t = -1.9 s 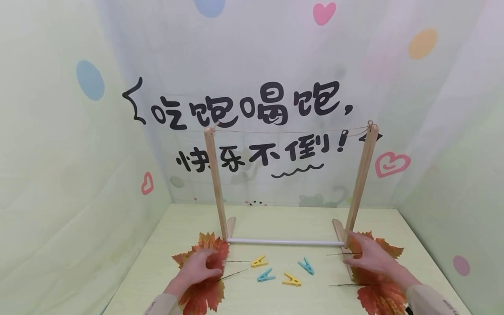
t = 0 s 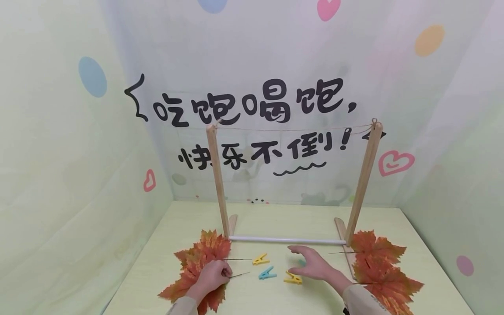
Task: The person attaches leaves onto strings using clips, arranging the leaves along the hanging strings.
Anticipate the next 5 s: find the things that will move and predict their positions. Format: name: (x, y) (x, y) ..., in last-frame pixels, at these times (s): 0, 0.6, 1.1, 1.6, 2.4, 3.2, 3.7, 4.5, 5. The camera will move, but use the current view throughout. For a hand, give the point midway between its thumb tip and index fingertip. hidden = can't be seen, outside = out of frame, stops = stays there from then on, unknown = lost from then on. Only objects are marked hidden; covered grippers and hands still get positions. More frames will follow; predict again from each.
red-orange maple leaf: (194, 291) (201, 290) (203, 288) (204, 285) (209, 283) (228, 259) (233, 242) (238, 205) (238, 189)
yellow plastic clip: (261, 260) (261, 260) (261, 260) (261, 260) (266, 260) (275, 253) (278, 244) (284, 219) (284, 206)
left hand: (224, 276) (217, 264) (214, 258) (212, 259) (214, 255) (225, 232) (228, 215) (230, 175) (229, 157)
right hand: (280, 257) (268, 258) (260, 257) (256, 255) (263, 258) (271, 251) (275, 240) (282, 216) (281, 203)

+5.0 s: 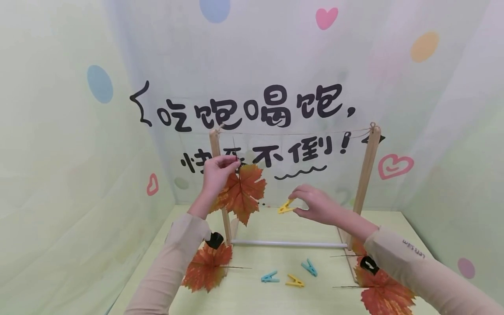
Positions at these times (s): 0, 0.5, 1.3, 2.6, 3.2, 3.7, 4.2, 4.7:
red-orange maple leaf: (241, 191) (245, 187) (250, 183) stops
yellow plastic clip: (285, 207) (279, 188) (265, 143) (253, 129) (249, 130) stops
left hand: (231, 160) (234, 155) (240, 152) stops
right hand: (283, 205) (276, 186) (264, 142) (250, 128) (246, 128) (245, 128) (245, 126) (255, 129)

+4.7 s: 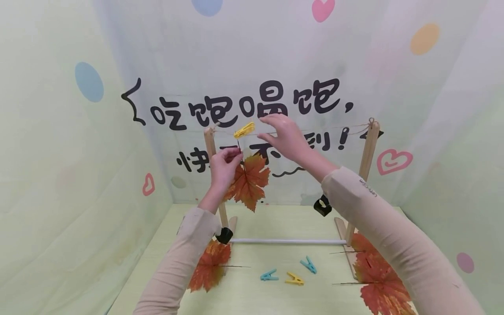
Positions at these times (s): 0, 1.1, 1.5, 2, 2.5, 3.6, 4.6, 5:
red-orange maple leaf: (247, 179) (237, 177) stops
blue plastic clip: (269, 276) (269, 276) (269, 276) (269, 276) (269, 276) (269, 276) (270, 276) (276, 266)
left hand: (234, 151) (233, 184) (230, 209) (225, 245) (227, 262) (227, 257) (221, 244) (222, 243)
right hand: (250, 127) (277, 173) (285, 196) (292, 230) (281, 251) (268, 270) (269, 274) (274, 265)

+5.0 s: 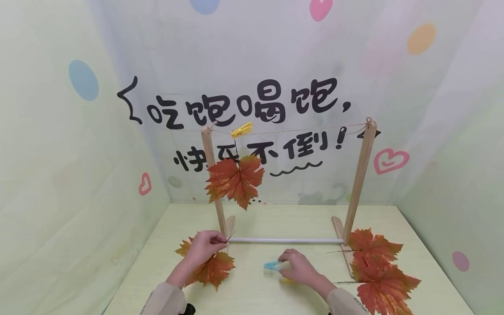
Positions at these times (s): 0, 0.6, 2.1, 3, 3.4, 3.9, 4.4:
red-orange maple leaf: (209, 264) (222, 253) (254, 224) (265, 208) (266, 197) (267, 184) (269, 181)
blue plastic clip: (273, 266) (284, 251) (299, 203) (300, 175) (295, 166) (293, 152) (287, 136)
left hand: (219, 243) (223, 231) (255, 201) (264, 182) (262, 167) (262, 152) (263, 149)
right hand: (271, 264) (281, 250) (298, 202) (298, 173) (294, 166) (293, 151) (287, 133)

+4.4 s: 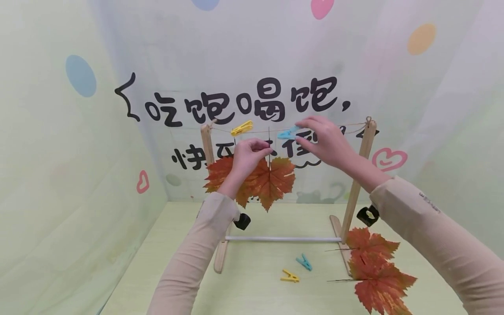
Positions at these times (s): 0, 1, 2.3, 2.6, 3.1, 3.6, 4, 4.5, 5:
blue plastic clip: (287, 135) (277, 126) (275, 129) stops
left hand: (263, 148) (261, 146) (261, 146) (259, 149) (256, 154) (262, 169) (278, 189) (295, 202) (313, 228)
right hand: (287, 132) (277, 124) (274, 124) (280, 126) (301, 142) (321, 171) (335, 195) (346, 221) (349, 235)

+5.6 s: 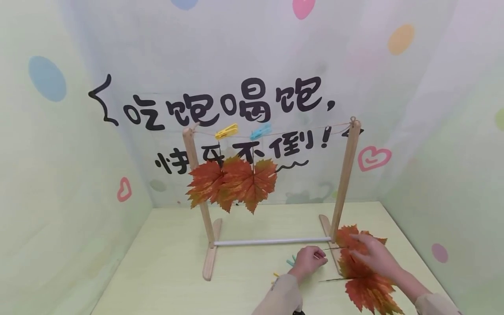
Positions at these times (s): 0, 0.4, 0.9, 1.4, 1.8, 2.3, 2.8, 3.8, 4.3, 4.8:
red-orange maple leaf: (370, 287) (370, 287) (371, 287) (363, 280) (359, 276) (350, 268) (323, 260) (259, 242) (252, 242) (252, 244)
left hand: (317, 258) (323, 273) (324, 281) (322, 268) (322, 253) (328, 242) (308, 228) (253, 219) (248, 221) (248, 222)
right hand: (340, 243) (341, 248) (340, 249) (342, 243) (342, 238) (334, 225) (326, 221) (292, 246) (282, 257) (280, 260)

